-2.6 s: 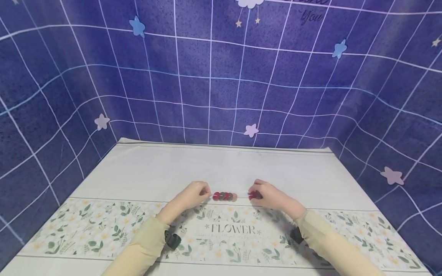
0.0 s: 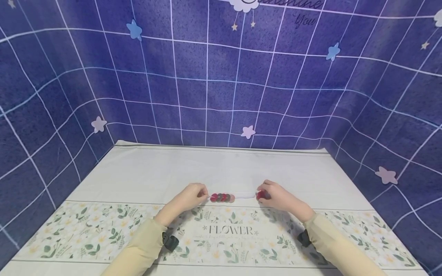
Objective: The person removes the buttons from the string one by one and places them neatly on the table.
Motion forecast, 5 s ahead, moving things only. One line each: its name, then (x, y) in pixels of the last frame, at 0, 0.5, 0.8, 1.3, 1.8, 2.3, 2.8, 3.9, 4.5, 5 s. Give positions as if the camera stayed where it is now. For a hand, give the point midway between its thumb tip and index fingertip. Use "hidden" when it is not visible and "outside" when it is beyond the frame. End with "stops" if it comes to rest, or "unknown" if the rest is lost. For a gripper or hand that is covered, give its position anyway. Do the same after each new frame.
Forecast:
red button: (262, 194) (265, 194) (266, 194) (270, 194) (272, 195) (275, 196) (281, 197) hidden hidden (279, 199)
right hand: (254, 195) (258, 195) (259, 195) (263, 194) (266, 195) (270, 196) (274, 198) (264, 193) (239, 192) (224, 196)

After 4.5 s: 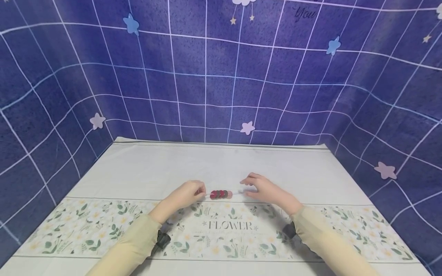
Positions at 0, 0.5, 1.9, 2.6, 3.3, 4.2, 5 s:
pink button: (230, 195) hidden (231, 193) (233, 193) (234, 191) (241, 191) (247, 190)
right hand: (238, 188) (223, 192) (222, 196) (223, 196) (224, 194) (231, 196) (237, 194)

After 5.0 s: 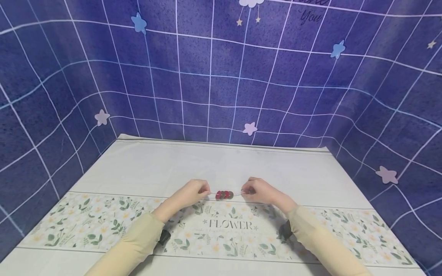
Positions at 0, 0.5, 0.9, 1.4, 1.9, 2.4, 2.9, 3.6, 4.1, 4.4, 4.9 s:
pink button: (249, 190) (252, 190) (254, 190) (257, 190) (261, 190) (264, 189) (267, 188) (279, 189) (287, 190) (290, 191) (291, 194)
right hand: (238, 194) (241, 194) (244, 193) (247, 193) (250, 193) (253, 192) (257, 191) (267, 191) (275, 190) (279, 190) (281, 194)

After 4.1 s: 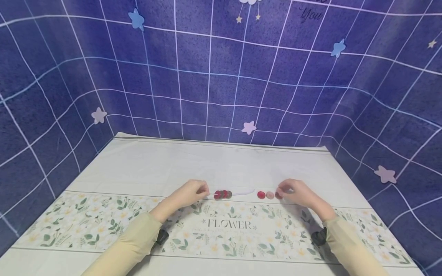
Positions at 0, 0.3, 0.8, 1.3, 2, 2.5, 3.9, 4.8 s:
right hand: (274, 190) (278, 190) (280, 194) (279, 195) (275, 190) (260, 185) (228, 189) (222, 195)

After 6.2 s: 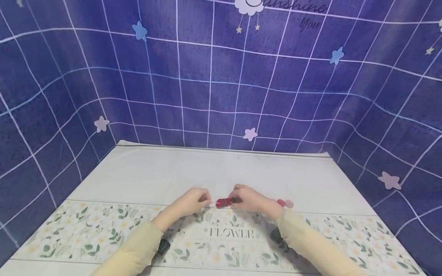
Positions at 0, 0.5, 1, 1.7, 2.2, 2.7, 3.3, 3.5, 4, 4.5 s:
white string threaded with buttons: (223, 202) (224, 202) (224, 202) (223, 203) (223, 203) (220, 201) (215, 202) stops
dark gray button: (233, 200) (236, 199) (241, 198) (248, 197) (252, 195) (254, 196) (260, 196) (263, 195) (275, 194) (287, 195)
left hand: (206, 202) (206, 202) (206, 201) (206, 201) (206, 200) (202, 197) (199, 197) (201, 198) stops
right hand: (225, 203) (227, 202) (233, 201) (240, 199) (245, 197) (246, 197) (251, 197) (253, 197) (266, 195) (279, 196)

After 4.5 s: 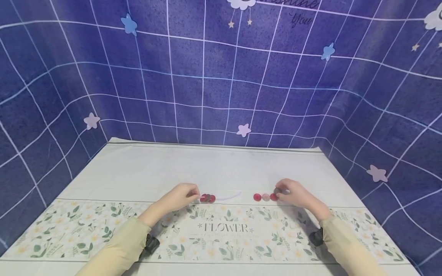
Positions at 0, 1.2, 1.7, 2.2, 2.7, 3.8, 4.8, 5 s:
dark gray button: (280, 190) (291, 194) stops
right hand: (272, 191) (284, 196) (284, 197) (283, 197) (281, 193) (248, 190) (219, 192) (215, 192)

